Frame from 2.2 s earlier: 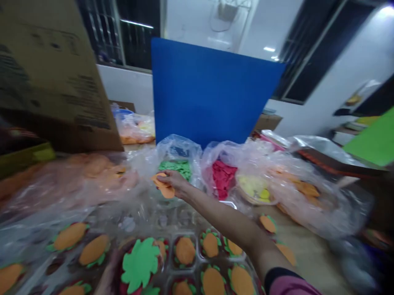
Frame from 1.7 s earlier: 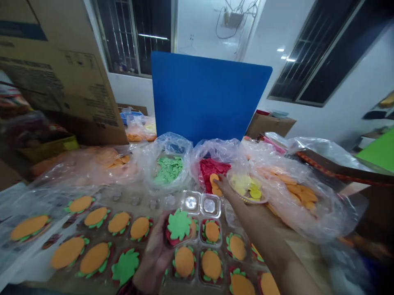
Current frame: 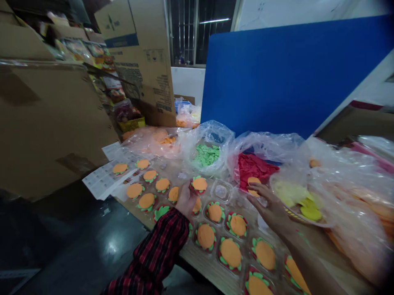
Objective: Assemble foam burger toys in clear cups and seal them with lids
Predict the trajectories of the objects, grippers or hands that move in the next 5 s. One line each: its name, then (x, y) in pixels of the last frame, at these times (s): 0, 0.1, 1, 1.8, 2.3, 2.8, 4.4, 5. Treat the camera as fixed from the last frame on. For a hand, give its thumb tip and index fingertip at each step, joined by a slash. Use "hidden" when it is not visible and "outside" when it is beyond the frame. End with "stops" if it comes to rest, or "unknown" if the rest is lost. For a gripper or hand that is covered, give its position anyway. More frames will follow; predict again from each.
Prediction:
clear cup with foam burger stack: (199, 187) (203, 184) (243, 202) (249, 208) (247, 203) stops
orange foam top bun: (199, 184) (203, 181) (245, 199) (250, 206) (248, 203) (243, 203) stops
left hand: (194, 179)/(195, 177) (197, 178)/(197, 177) (242, 200)/(238, 197) (237, 197)/(234, 198) (236, 198)/(230, 195) (227, 196)/(216, 186) unknown
right hand: (248, 194)/(246, 189) (258, 192)/(257, 187) (266, 193)/(263, 188) (276, 216)/(271, 209) (258, 203)/(252, 201) (244, 202)/(241, 201) outside outside

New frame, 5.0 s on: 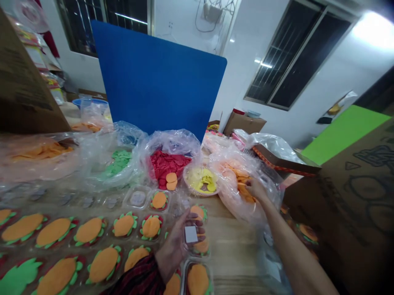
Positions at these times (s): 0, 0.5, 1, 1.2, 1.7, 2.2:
clear plastic cup with label: (191, 234) (189, 234) (164, 232) (164, 229) (160, 230) (157, 230)
orange foam bottom bun: hidden (189, 218) (164, 230) (164, 227) (160, 227) (157, 227)
left hand: (190, 210)/(197, 217) (180, 204)/(194, 213) (164, 202)/(172, 216) (163, 202)/(171, 214) (160, 205)/(166, 213) (157, 205)/(162, 214)
right hand: (245, 187)/(246, 189) (198, 221)/(198, 219) (193, 201)/(185, 202) (202, 189)/(200, 190) (201, 186)/(202, 183) (203, 185)/(205, 184)

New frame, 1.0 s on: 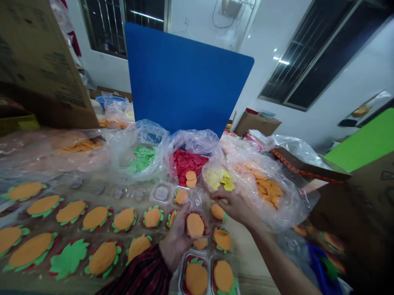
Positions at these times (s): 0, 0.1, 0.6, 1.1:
left hand: (193, 199)/(201, 213) (192, 199)/(201, 210) (188, 201)/(194, 209) (187, 202)/(192, 210)
right hand: (218, 200)/(210, 200) (223, 188)/(220, 189) (219, 185)/(220, 182) (222, 184)/(224, 183)

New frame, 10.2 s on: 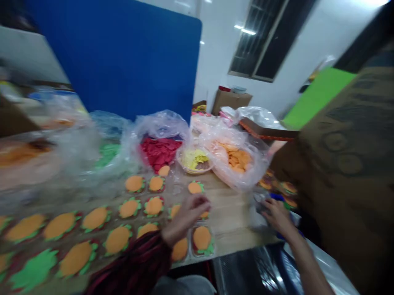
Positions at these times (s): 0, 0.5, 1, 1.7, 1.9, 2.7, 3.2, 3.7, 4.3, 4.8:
clear plastic cup with label: (262, 203) hidden hidden (215, 213) (213, 212) (199, 201) (200, 200) (197, 196) (194, 195) (177, 198)
clear plastic cup with label: hidden hidden hidden hidden hidden (236, 215) (234, 226) stops
orange foam bottom bun: hidden hidden hidden hidden hidden hidden hidden hidden (200, 181) (177, 196)
left hand: (213, 204)/(212, 205) (245, 223)/(238, 227) (244, 211)/(247, 211) (212, 192)/(223, 196) (209, 192)/(219, 200) (199, 186)/(201, 188) (198, 183)/(203, 186) (194, 180)/(201, 183) (186, 179)/(196, 182) (171, 180)/(182, 180)

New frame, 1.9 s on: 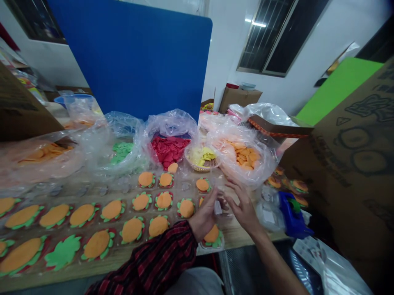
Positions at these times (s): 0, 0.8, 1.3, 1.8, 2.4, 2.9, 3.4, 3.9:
clear plastic cup with label: (219, 206) (205, 195) (206, 195) (203, 191) (200, 190) (184, 193) (180, 193) (180, 189)
clear plastic cup with label: hidden (242, 211) (240, 222) stops
orange foam bottom bun: hidden hidden hidden hidden (207, 177) (184, 191) (180, 191) (180, 188)
left hand: (215, 187)/(225, 195) (205, 181)/(207, 184) (204, 179)/(209, 182) (200, 176)/(207, 179) (193, 174)/(203, 178) (178, 175)/(189, 176) (176, 176)/(184, 180) (171, 172)/(182, 177)
right hand: (227, 195)/(224, 187) (245, 216)/(248, 210) (249, 169)/(248, 171) (245, 154)/(245, 154) (211, 171)/(211, 170) (192, 178)/(189, 182) (199, 158)/(200, 157) (202, 161)/(203, 159)

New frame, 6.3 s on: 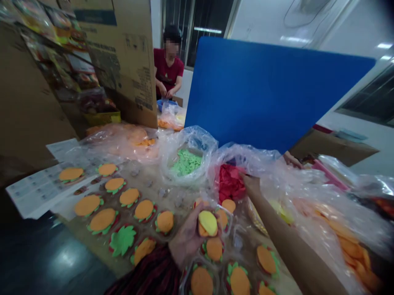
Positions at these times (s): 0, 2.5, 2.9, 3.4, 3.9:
clear plastic cup with label: (207, 226) (158, 204) (158, 204) (171, 221) (186, 232)
orange foam bottom bun: (204, 229) (157, 209) (155, 212) hidden hidden
red foam tomato slice: hidden (159, 200) (153, 208) (165, 227) (180, 238)
green foam lettuce leaf: hidden (183, 153) (158, 199) (172, 216) (187, 227)
left hand: (206, 203)/(213, 211) (154, 190)/(160, 192) (151, 188)/(160, 188) (165, 203)/(172, 205) (180, 209)/(189, 215)
right hand: (234, 170)/(234, 168) (185, 151)/(189, 154) (157, 190)/(161, 190) (207, 205)/(203, 201) (227, 202)/(226, 204)

